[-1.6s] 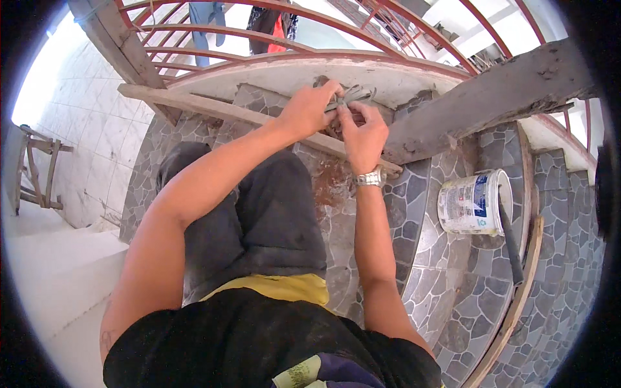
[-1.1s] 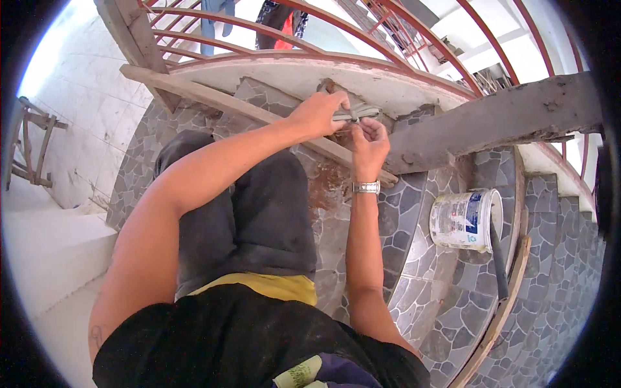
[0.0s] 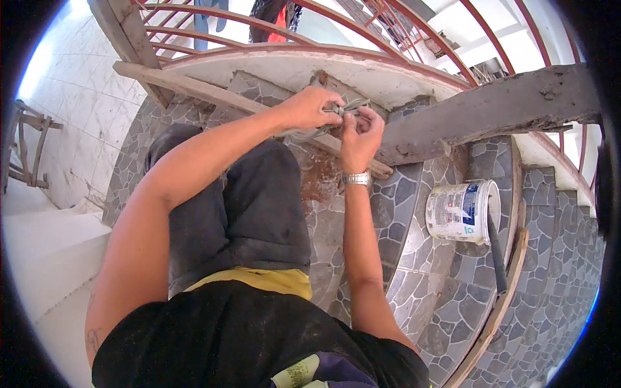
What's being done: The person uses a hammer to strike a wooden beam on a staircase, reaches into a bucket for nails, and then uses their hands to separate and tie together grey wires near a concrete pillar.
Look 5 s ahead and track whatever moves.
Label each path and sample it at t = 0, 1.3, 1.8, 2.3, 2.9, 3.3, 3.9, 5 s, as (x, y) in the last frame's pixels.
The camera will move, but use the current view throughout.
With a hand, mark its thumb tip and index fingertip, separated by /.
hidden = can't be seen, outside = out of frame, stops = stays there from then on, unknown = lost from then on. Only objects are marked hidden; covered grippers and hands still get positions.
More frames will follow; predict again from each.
bundle of grey wires: (343, 110) (326, 121) (298, 100) (296, 115) (302, 116) (302, 112) (293, 111) (298, 90)
left hand: (340, 120)/(342, 105) (339, 85)/(331, 94) (310, 69)/(295, 65) (297, 86)/(295, 78) (307, 92)/(300, 86) (306, 86)/(297, 84) (286, 31)/(291, 38) (288, 97)/(307, 82)
right hand: (350, 113)/(358, 110) (340, 100)/(336, 89) (308, 80)/(312, 71) (306, 96)/(298, 87) (315, 100)/(305, 90) (316, 97)/(315, 79) (290, 102)/(287, 92) (306, 109)/(314, 104)

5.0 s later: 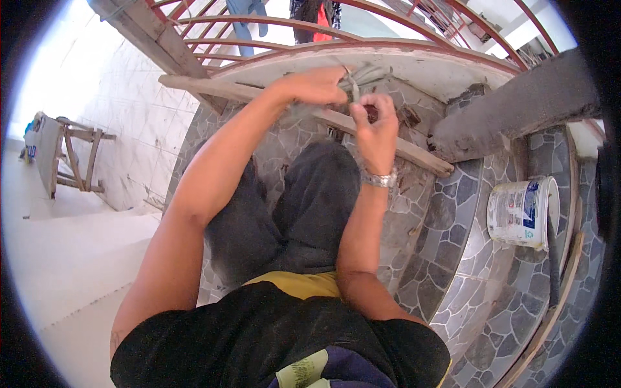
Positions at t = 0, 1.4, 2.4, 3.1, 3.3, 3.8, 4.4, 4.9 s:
bundle of grey wires: (347, 87) (295, 49) (347, 67) (342, 62) (308, 76) (254, 104) (269, 145) (280, 173)
long flat grey wire: hidden (359, 169) (401, 211) (391, 160) (503, 253) (499, 285) (404, 228) (364, 193)
left hand: (338, 96)/(356, 79) (291, 10)/(295, 16) (351, 23)/(362, 25) (343, 30)/(346, 33) (249, 29)/(247, 32) (276, 83)/(272, 84) (342, 128)/(327, 138) (326, 28)/(344, 30)
right hand: (358, 106)/(366, 100) (427, 188)/(432, 179) (469, 143)/(444, 127) (426, 114)/(416, 111) (540, 228)/(535, 216) (520, 271)/(509, 243) (417, 170)/(404, 166) (373, 171)/(373, 173)

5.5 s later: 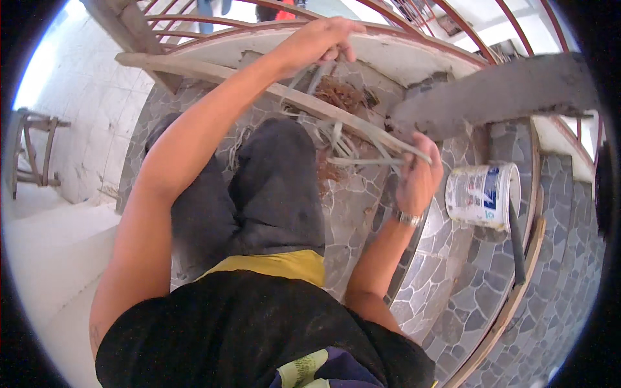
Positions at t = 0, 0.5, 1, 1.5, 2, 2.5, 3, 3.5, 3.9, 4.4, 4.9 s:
long flat grey wire: (354, 141) (359, 113) (366, 84) (347, 104) (287, 103) (318, 68) (291, 11) (276, 27) (258, 16) (266, 36) (266, 46)
left hand: (350, 29)/(362, 31) (351, 100)/(351, 92) (286, 6)/(289, 0) outside outside outside outside (281, 28)/(283, 14) outside (268, 24)/(269, 21) (270, 26)/(265, 25)
right hand: (420, 135)/(408, 132) (373, 103)/(365, 104) (408, 142)/(397, 147) (396, 164)/(390, 172) (364, 173)/(364, 174) (363, 77)/(353, 72) outside outside (268, 22)/(263, 19) (274, 12)/(268, 8) (279, 5)/(272, 3)

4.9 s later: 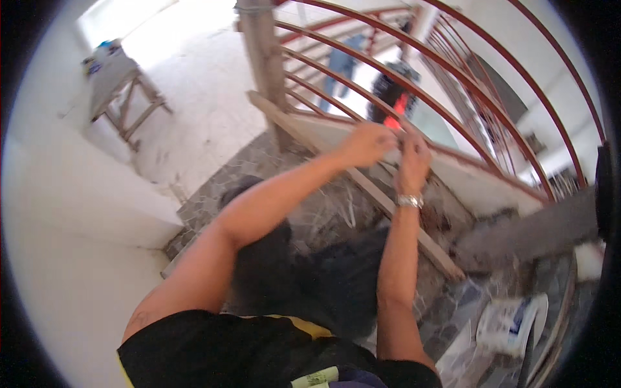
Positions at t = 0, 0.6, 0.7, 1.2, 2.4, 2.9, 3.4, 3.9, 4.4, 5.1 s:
long flat grey wire: (390, 160) (353, 165) (352, 167) (385, 146) (383, 145) (394, 150) (395, 150) (385, 147) (392, 151) (392, 143)
left hand: (399, 145)/(394, 142) (387, 106)/(385, 100) (390, 109)/(385, 97) (382, 114)/(387, 116) (392, 127)/(390, 122) (398, 137)/(400, 134) (396, 138)/(397, 133) (391, 132)/(390, 130) (392, 136)/(400, 130) (390, 119)/(391, 124)
right hand: (410, 130)/(404, 125) (370, 134)/(366, 133) (369, 135)/(366, 136) (413, 132)/(404, 123) (394, 136)/(394, 132) (409, 131)/(405, 138) (416, 133)/(413, 139) (393, 138)/(397, 129) (403, 137)/(398, 135) (405, 136)/(404, 131)

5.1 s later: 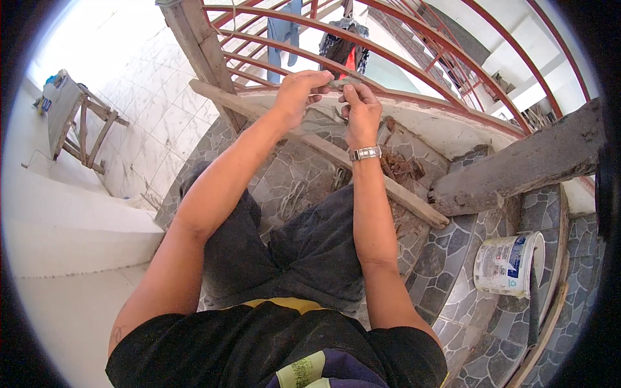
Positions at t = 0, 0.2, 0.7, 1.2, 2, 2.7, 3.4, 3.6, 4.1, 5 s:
long flat grey wire: (333, 95) (331, 96) (339, 98) (331, 100) (336, 99) (338, 104) (345, 104) (341, 106) (332, 100) (330, 95)
left hand: (324, 70)/(328, 75) (324, 75)/(325, 78) (336, 87)/(333, 87) (329, 82)/(334, 86) (340, 85)/(341, 90) (339, 86)/(338, 88) (343, 107)/(337, 108) (338, 94)/(335, 96) (333, 94)/(332, 92) (329, 92)/(329, 91)
right hand: (346, 84)/(344, 80) (342, 87)/(341, 80) (342, 88)/(340, 84) (339, 87)/(341, 82) (344, 89)/(340, 90) (359, 82)/(354, 83) (366, 82)/(364, 86) (366, 83)/(366, 84) (341, 92)/(342, 86) (336, 90)/(334, 85)

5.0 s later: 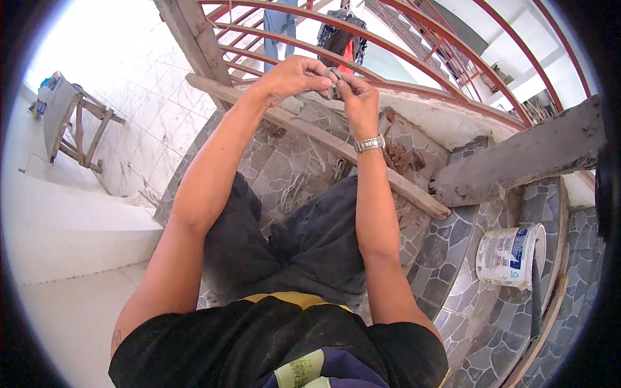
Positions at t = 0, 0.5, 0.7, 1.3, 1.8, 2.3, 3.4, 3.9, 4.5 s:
left hand: (331, 83)/(331, 82) (324, 61)/(327, 61) (326, 60)/(327, 62) (331, 61)/(333, 60) (327, 57)/(329, 57) (328, 60)/(328, 61) (323, 61)/(320, 65) (321, 55)/(322, 60) (327, 65)/(327, 68)

